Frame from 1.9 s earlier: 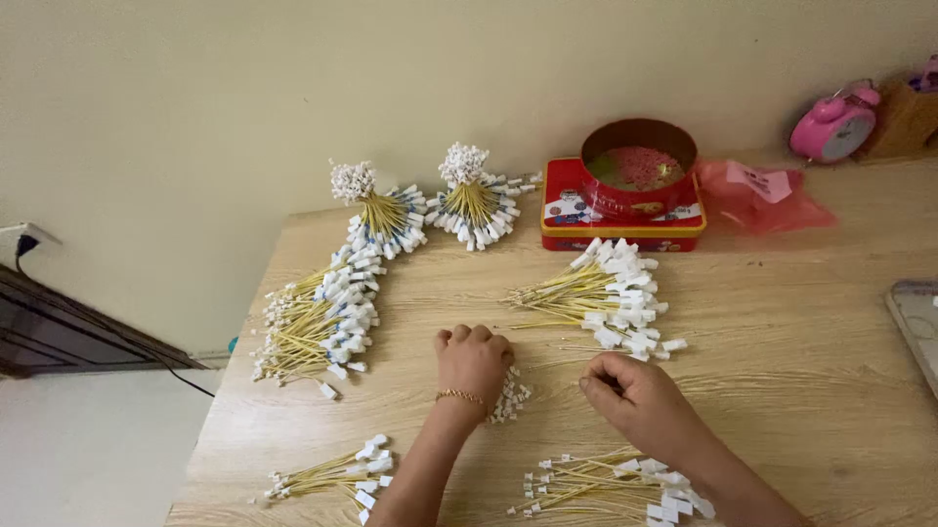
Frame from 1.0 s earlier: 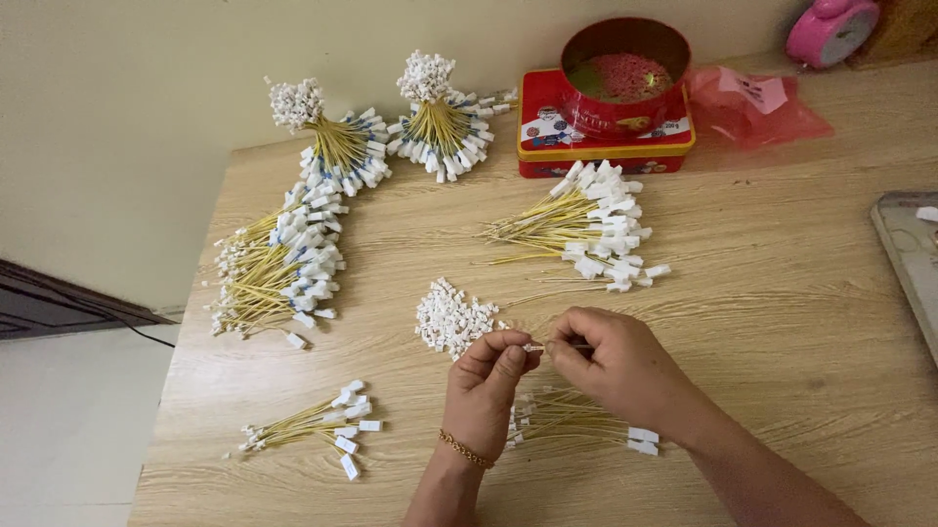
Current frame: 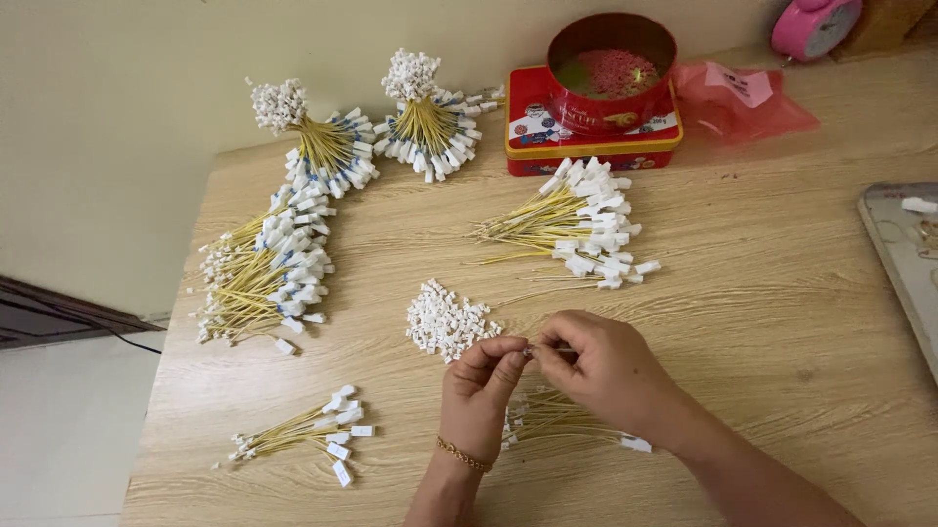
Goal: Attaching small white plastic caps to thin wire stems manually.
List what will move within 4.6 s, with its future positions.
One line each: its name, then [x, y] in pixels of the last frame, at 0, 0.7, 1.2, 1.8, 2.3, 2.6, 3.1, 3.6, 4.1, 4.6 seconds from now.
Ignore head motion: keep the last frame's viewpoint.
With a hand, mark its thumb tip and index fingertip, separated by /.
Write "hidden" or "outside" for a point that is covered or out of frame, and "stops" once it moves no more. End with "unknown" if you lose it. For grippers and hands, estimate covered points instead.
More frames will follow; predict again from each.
yellow wire stem with white connector: [566, 350] [581, 380] hidden hidden hidden hidden hidden hidden hidden hidden
yellow wire stem with white connector: hidden [570, 275] [585, 320] [570, 349] [564, 345] [565, 351] [568, 367] [580, 347] [583, 340] [575, 353]
small white plastic cap: hidden hidden hidden hidden hidden hidden hidden hidden [502, 328] [530, 361]
left hand: [519, 357]/[522, 345] [511, 388]/[508, 378] [572, 337]/[559, 304] [510, 360]/[513, 361] [506, 355]/[518, 349] [517, 361]/[522, 354] [518, 375]/[522, 373] [485, 307]/[483, 300] [507, 333]/[500, 327] [521, 361]/[530, 361]
right hand: [537, 356]/[545, 349] [598, 294]/[597, 278] [598, 334]/[602, 314] [583, 358]/[582, 334] [544, 351]/[547, 347] [541, 357]/[544, 354] [543, 378]/[547, 368] [550, 353]/[552, 350] [555, 345]/[559, 350] [545, 359]/[556, 366]

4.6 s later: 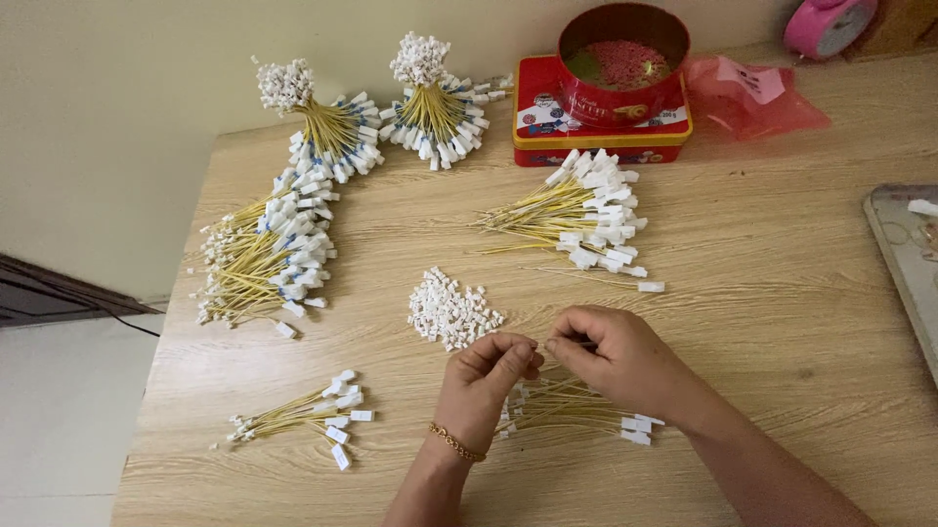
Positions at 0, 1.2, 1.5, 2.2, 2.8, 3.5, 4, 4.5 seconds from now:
yellow wire stem with white connector: [595, 280] [595, 280] [595, 280] [595, 280] [605, 277] [613, 327] [567, 335] [573, 334]
left hand: [525, 349]/[534, 350] [520, 355]/[527, 346] [527, 357]/[533, 348] [524, 356]/[530, 349] [526, 367]/[527, 344] [541, 347]/[537, 343] [521, 345]/[526, 339] [511, 343]/[519, 335]
right hand: [550, 347]/[560, 355] [547, 356]/[556, 351] [546, 355]/[557, 356] [543, 356]/[553, 352] [647, 297]/[659, 277] [681, 332]/[681, 307] [545, 347]/[550, 335] [549, 339]/[549, 338]

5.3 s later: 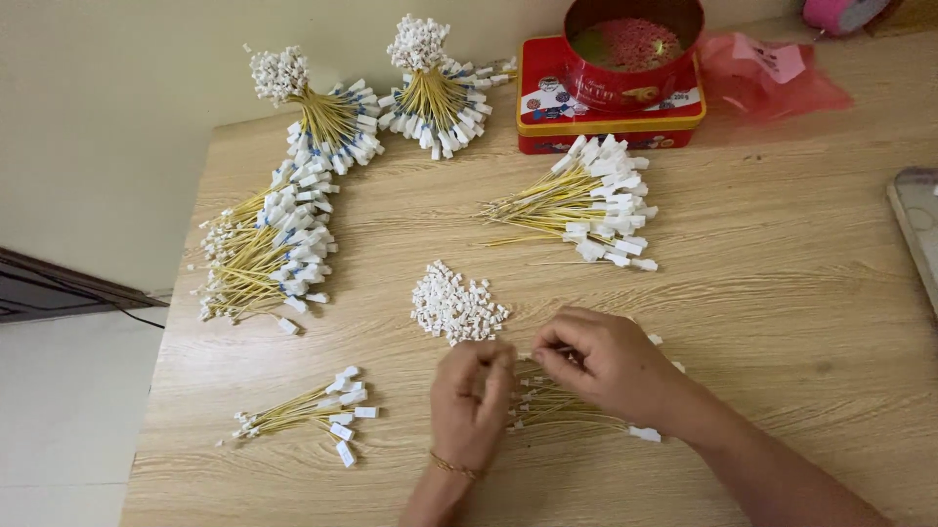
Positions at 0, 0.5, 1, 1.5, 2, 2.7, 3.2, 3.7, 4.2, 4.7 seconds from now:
yellow wire stem with white connector: [569, 353] [584, 327] [589, 325] [582, 340] [582, 343] [585, 349] [579, 348] [566, 346] [579, 355] hidden
yellow wire stem with white connector: hidden hidden hidden hidden hidden hidden hidden hidden [594, 259] [605, 308]
small white plastic cap: hidden hidden hidden [521, 339] [527, 347] [531, 353] [535, 352] hidden hidden hidden
left hand: [502, 358]/[508, 356] [490, 285]/[474, 286] [495, 298]/[492, 294] [510, 343]/[522, 333] [515, 349]/[527, 337] [523, 358]/[515, 325] [527, 360]/[521, 330] [511, 359]/[518, 341] [530, 357]/[532, 346] [593, 336]/[576, 284]
right hand: [540, 360]/[543, 351] [555, 332]/[553, 334] [561, 327]/[561, 334] [557, 350]/[562, 347] [556, 353]/[561, 350] [559, 358]/[564, 351] [558, 360]/[560, 352] [548, 347]/[554, 340] [638, 274]/[651, 263] [656, 321]/[662, 302]

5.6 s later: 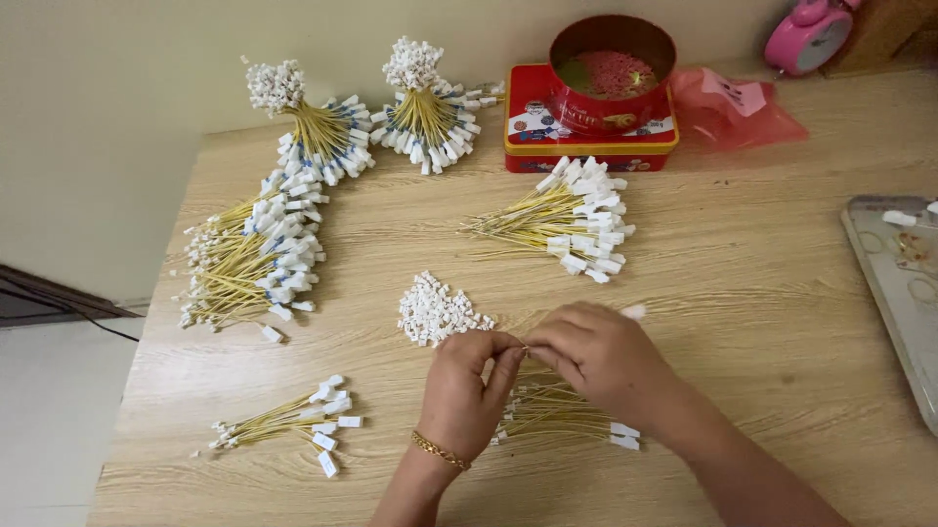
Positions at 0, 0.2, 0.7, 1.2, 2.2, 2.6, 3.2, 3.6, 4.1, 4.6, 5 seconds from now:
yellow wire stem with white connector: [569, 337] [551, 343] [562, 341] [562, 346] [552, 374] [567, 334] [574, 333] [572, 341] stops
left hand: [519, 351]/[514, 349] [517, 352]/[518, 348] [511, 351]/[517, 343] [512, 352]/[519, 349] [504, 388]/[506, 386] [480, 319]/[479, 309] [487, 319]/[486, 313] [515, 354]/[519, 340] [511, 345]/[520, 344] [508, 345]/[520, 342] [506, 342]/[512, 330]
right hand: [530, 362]/[528, 341] [531, 354]/[527, 337] [537, 347]/[538, 346] [534, 350]/[533, 346] [527, 385]/[533, 376] [539, 346]/[541, 343] [546, 338]/[549, 343] [543, 348]/[546, 352] [539, 350]/[543, 349] [542, 347]/[548, 342] [541, 352]/[545, 352]

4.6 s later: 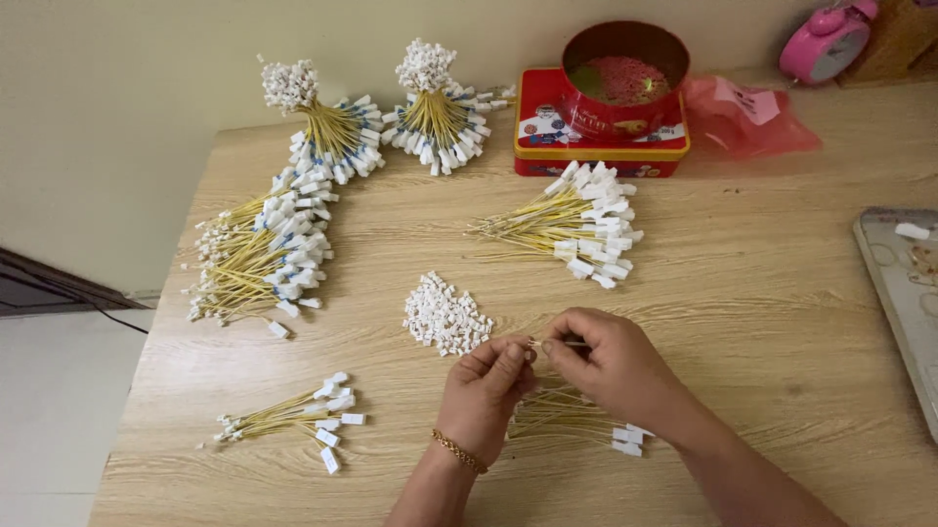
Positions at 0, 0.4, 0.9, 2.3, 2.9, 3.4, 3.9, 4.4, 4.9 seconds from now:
yellow wire stem with white connector: [573, 343] [574, 347] [571, 347] [566, 370] hidden hidden hidden hidden hidden
yellow wire stem with white connector: hidden hidden hidden [548, 251] [558, 288] [591, 302] [564, 342] [572, 341] [562, 375]
left hand: [515, 347]/[527, 344] [513, 344]/[519, 332] [510, 347]/[511, 334] [517, 361]/[511, 334] [570, 318]/[576, 294] [568, 343]/[556, 297] [566, 373]/[553, 326] [496, 376]/[501, 374] [518, 385]/[519, 378]
right hand: [548, 350]/[555, 345] [547, 355]/[552, 355] [542, 357]/[551, 349] [588, 266]/[597, 254] [594, 335]/[590, 321] [626, 319]/[623, 306] [622, 345]/[616, 342] [658, 305]/[640, 304] [534, 387]/[536, 369]

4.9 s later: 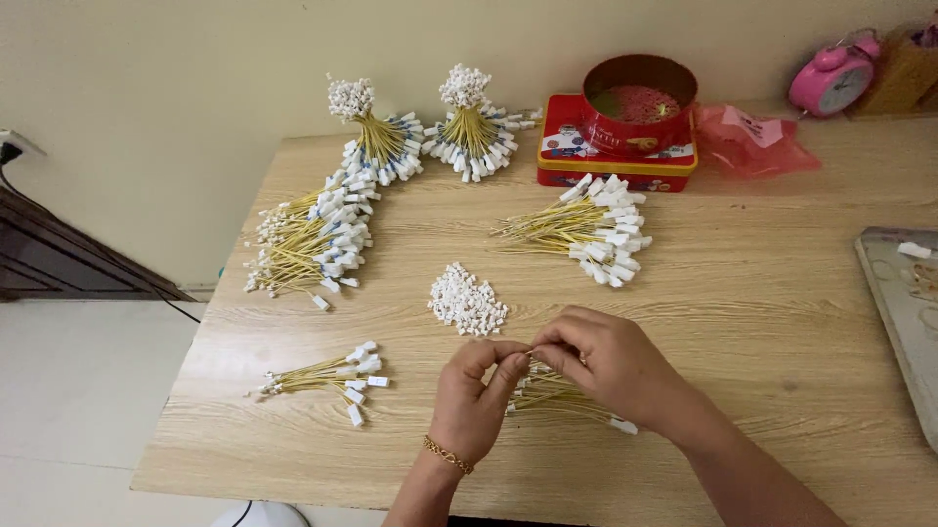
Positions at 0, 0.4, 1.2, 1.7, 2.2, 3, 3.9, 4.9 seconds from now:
yellow wire stem with white connector: [563, 351] [561, 351] [560, 346] [575, 303] [570, 299] [562, 304] [561, 310] [569, 351]
left hand: [523, 360]/[524, 355] [514, 358]/[519, 352] [511, 350]/[511, 348] [482, 325]/[481, 312] [507, 307]/[501, 306] [509, 312]/[513, 303] [518, 320]/[522, 312] [528, 359]/[523, 351]
right hand: [537, 356]/[540, 344] [536, 350]/[538, 351] [533, 345]/[539, 350] [548, 312]/[551, 322] [545, 304]/[551, 309] [537, 307]/[547, 311] [537, 314]/[545, 310] [603, 269]/[617, 262]

